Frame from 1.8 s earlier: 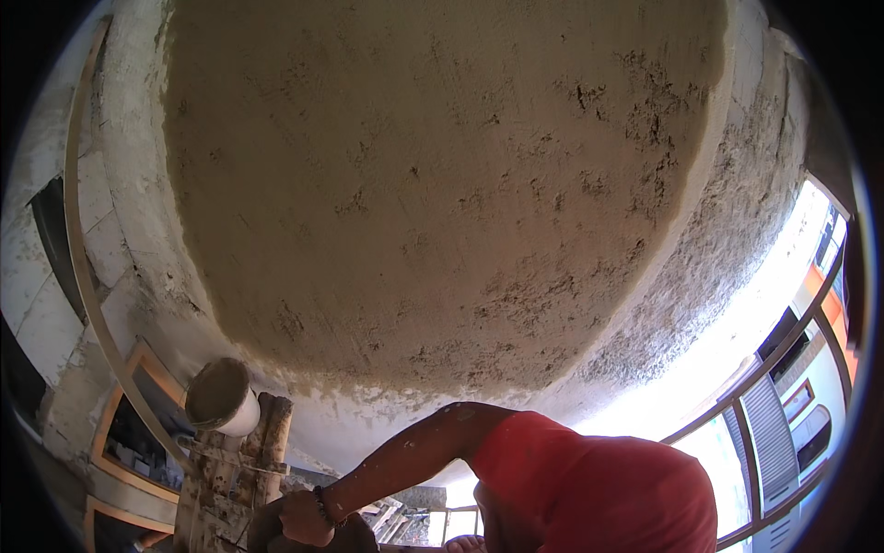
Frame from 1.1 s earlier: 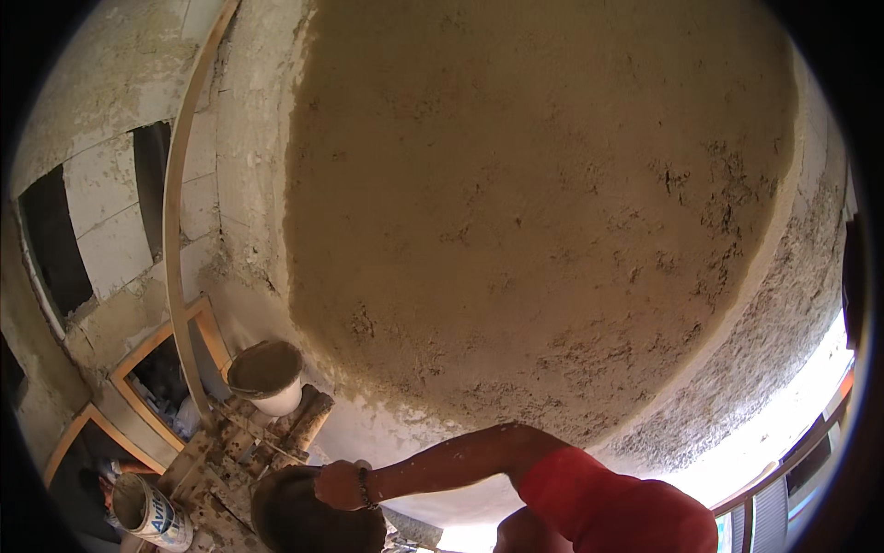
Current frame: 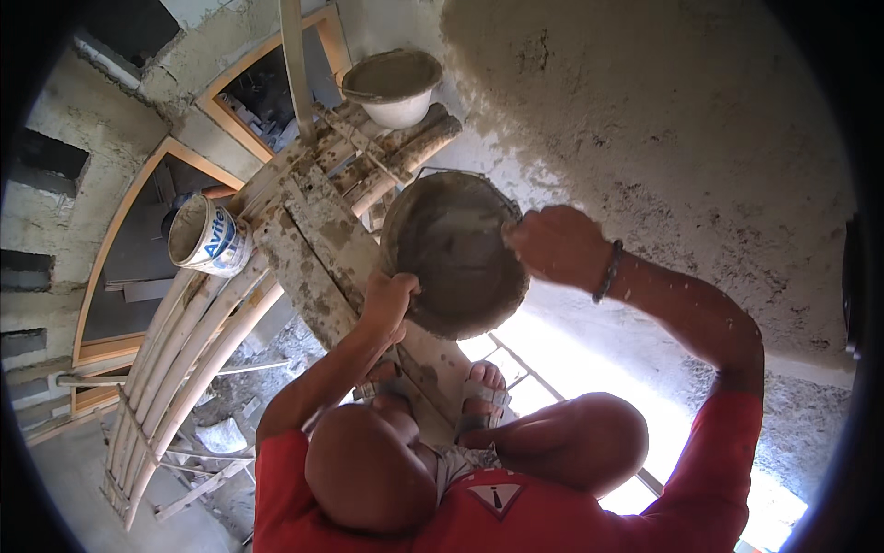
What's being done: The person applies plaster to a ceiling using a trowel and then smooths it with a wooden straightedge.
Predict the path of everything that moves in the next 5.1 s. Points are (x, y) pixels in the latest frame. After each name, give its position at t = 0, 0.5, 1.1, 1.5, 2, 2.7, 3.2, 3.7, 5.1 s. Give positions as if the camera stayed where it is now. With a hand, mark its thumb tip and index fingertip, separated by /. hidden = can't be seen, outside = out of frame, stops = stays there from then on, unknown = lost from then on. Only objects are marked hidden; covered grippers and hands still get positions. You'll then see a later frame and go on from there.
dark mortar bucket: (454, 254) (534, 257) (599, 294) (619, 317) (626, 360) (654, 395) (632, 394) (602, 379) (477, 412)
wooden-handled trowel: (486, 242) (519, 273) (571, 300) (611, 330) (608, 354) (638, 379) (618, 379) (602, 365) (524, 380)
left hand: (411, 284)/(414, 272) (478, 273)/(481, 255) (540, 282)/(548, 270) (565, 295)/(577, 283) (564, 331)/(572, 318) (586, 362)/(589, 345) (553, 376)/(556, 357) (538, 376)/(535, 340) (414, 424)/(403, 399)
right hand: (526, 255)/(529, 256) (535, 297)/(541, 298) (569, 343)/(571, 348) (616, 355)/(615, 361) (616, 386)/(613, 377) (654, 385)/(653, 381) (632, 395)/(632, 384) (626, 390)/(635, 371) (584, 391)/(583, 364)

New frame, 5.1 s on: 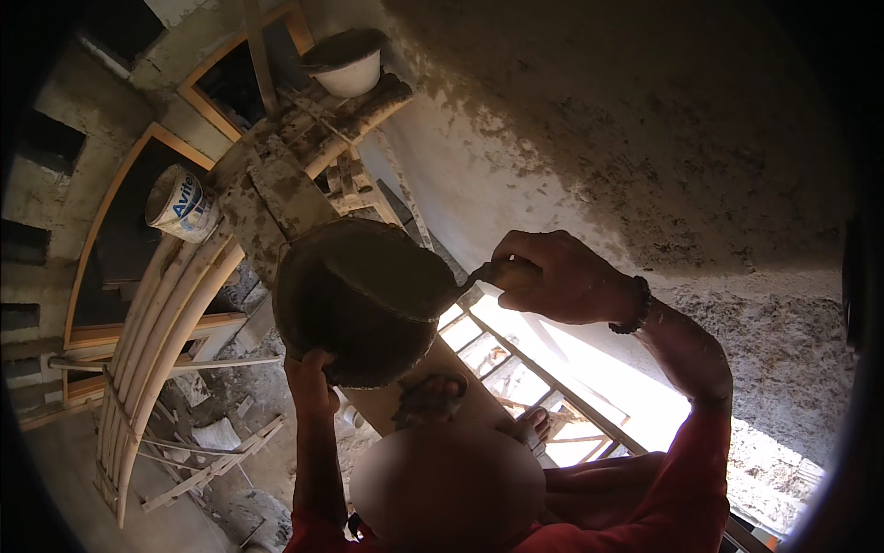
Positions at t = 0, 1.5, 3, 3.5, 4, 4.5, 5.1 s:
dark mortar bucket: (356, 304) (354, 308) (355, 306) (349, 309) (346, 305) (354, 297) (436, 261)
wooden-handled trowel: (425, 281) (393, 302) (395, 315) (377, 281) (401, 63) (424, 236) (470, 283)
left hand: (328, 355)/(320, 329) (328, 358)/(322, 335) (331, 355)/(321, 327) (321, 353)/(316, 326) (315, 354)/(311, 329) (322, 347)/(319, 317) (401, 307)/(395, 273)
right hand: (507, 297)/(502, 263) (436, 317)/(431, 293) (430, 326)/(421, 305) (429, 290)/(417, 262) (460, 58)/(455, 56) (484, 239)/(473, 219) (515, 312)/(508, 285)

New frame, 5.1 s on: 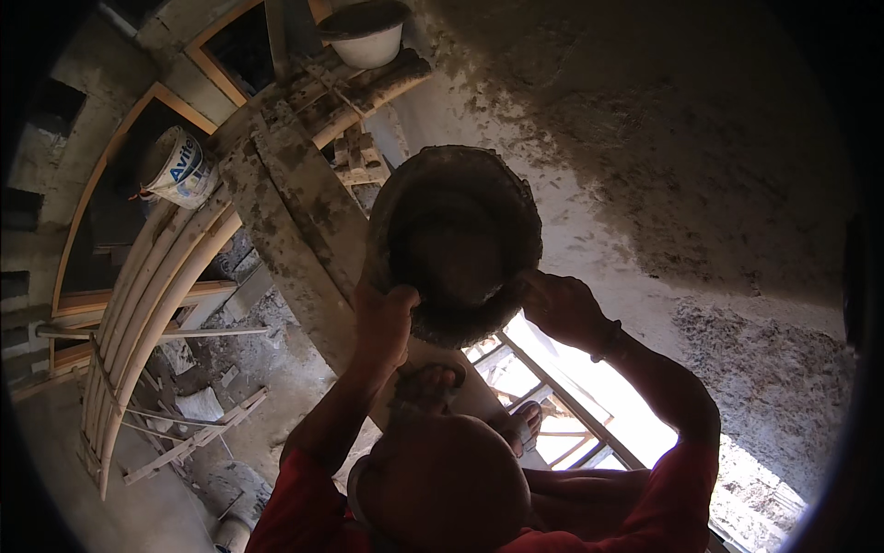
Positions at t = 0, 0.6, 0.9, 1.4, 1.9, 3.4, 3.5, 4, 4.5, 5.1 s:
dark mortar bucket: (454, 246) (415, 272) (410, 286) (501, 270) (500, 264) (556, 267) (551, 264) (504, 273) (549, 277) (548, 270)
wooden-handled trowel: (483, 271) (510, 303) (716, 203) (540, 293) (541, 292) (579, 291) (586, 290) (647, 265) (625, 275) (588, 277)
left hand: (413, 291)/(409, 255) (375, 323)/(366, 297) (361, 343)/(356, 310) (460, 306)/(455, 272) (453, 300)/(448, 269) (508, 294)/(507, 244) (499, 295)/(498, 244) (452, 307)/(447, 266) (503, 302)/(500, 242) (489, 293)/(491, 238)
right hand: (527, 306)/(522, 277) (579, 324)/(574, 291) (709, 240)/(711, 223) (566, 307)/(564, 296) (579, 327)/(579, 307) (608, 328)/(609, 310) (615, 329)/(617, 309) (690, 310)/(687, 293) (657, 318)/(653, 293) (626, 322)/(629, 293)

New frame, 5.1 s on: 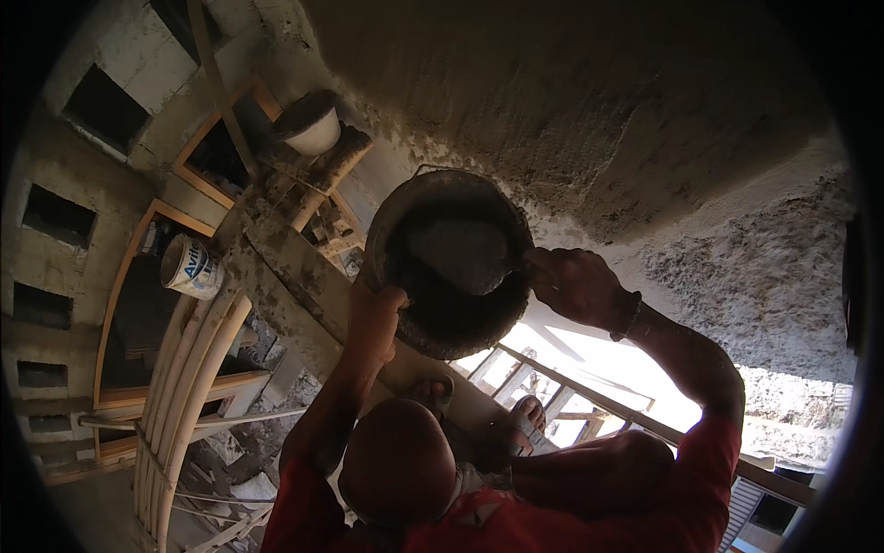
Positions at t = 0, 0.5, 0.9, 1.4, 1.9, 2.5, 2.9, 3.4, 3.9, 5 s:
dark mortar bucket: (449, 264) (389, 288) (446, 273) (512, 283) (487, 286) (463, 291) (518, 300) (515, 298) (468, 298) (538, 266)
wooden-handled trowel: (486, 259) (554, 163) (525, 256) (521, 307) (533, 302) (640, 235) (529, 322) (536, 319) (568, 332) (546, 285)
left hand: (402, 294)/(398, 255) (364, 322)/(353, 287) (406, 302)/(401, 265) (470, 298)/(470, 273) (443, 302)/(440, 278) (423, 315)/(414, 286) (482, 315)/(483, 284) (477, 313)/(477, 288) (435, 321)/(426, 288) (485, 270)/(489, 241)
right hand: (539, 284)/(532, 258) (607, 194)/(600, 177) (581, 272)/(569, 254) (548, 331)/(542, 321) (578, 332)/(576, 314) (668, 266)/(665, 247) (561, 334)/(563, 330) (565, 344)/(564, 331) (610, 335)/(607, 322) (581, 309)/(579, 292)

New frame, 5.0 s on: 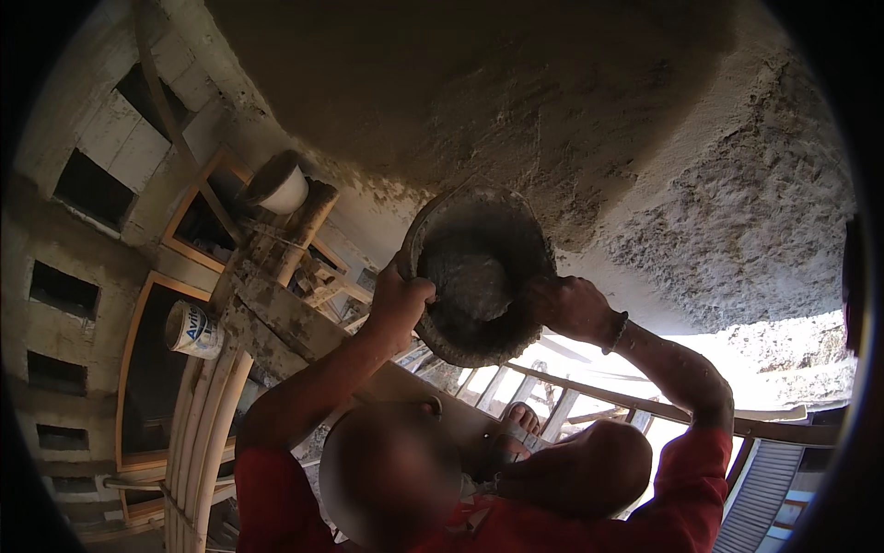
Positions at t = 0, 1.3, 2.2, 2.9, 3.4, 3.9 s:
dark mortar bucket: (477, 276) (451, 282) (476, 269) (450, 293) (500, 289) (480, 261)
wooden-handled trowel: (495, 293) (501, 269) (518, 284) (693, 150) (538, 303) (511, 275)
left hand: (426, 290)/(429, 264) (402, 304)/(400, 273) (428, 289)/(428, 262) (409, 309)/(406, 283) (454, 307)/(454, 263) (425, 288)/(426, 255)
right hand: (533, 308)/(528, 293) (564, 281)/(558, 266) (561, 308)/(560, 287) (725, 189)/(721, 170) (564, 308)/(566, 301) (550, 297)/(551, 281)

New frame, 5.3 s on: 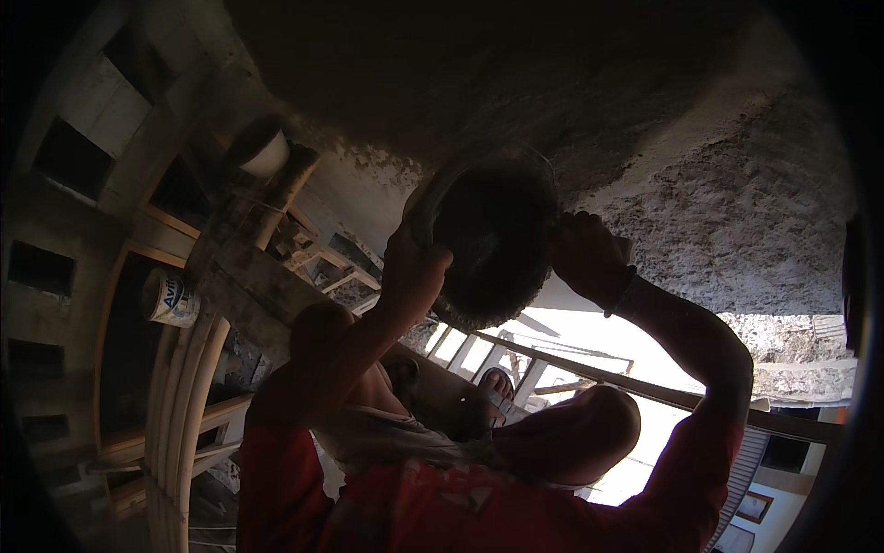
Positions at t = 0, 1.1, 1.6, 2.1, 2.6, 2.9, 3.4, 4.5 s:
dark mortar bucket: (483, 238) (383, 222) (394, 228) (441, 206) (414, 169) (383, 116) (307, 134) outside
wooden-handled trowel: (525, 246) (451, 152) (626, 57) (483, 228) (457, 169) (449, 94) hidden outside
left hand: (441, 259)/(441, 217) (330, 262)/(318, 225) (351, 264)/(341, 230) (404, 232)/(392, 202) (370, 206)/(363, 172) (330, 174)/(324, 148) (246, 209)/(240, 175) (131, 20)/(173, 25)
right hand: (560, 249)/(558, 241) (592, 165)/(571, 116) (663, 81)/(649, 45) (502, 239)/(498, 230) (513, 182)/(506, 165) (563, 106)/(545, 62) unknown

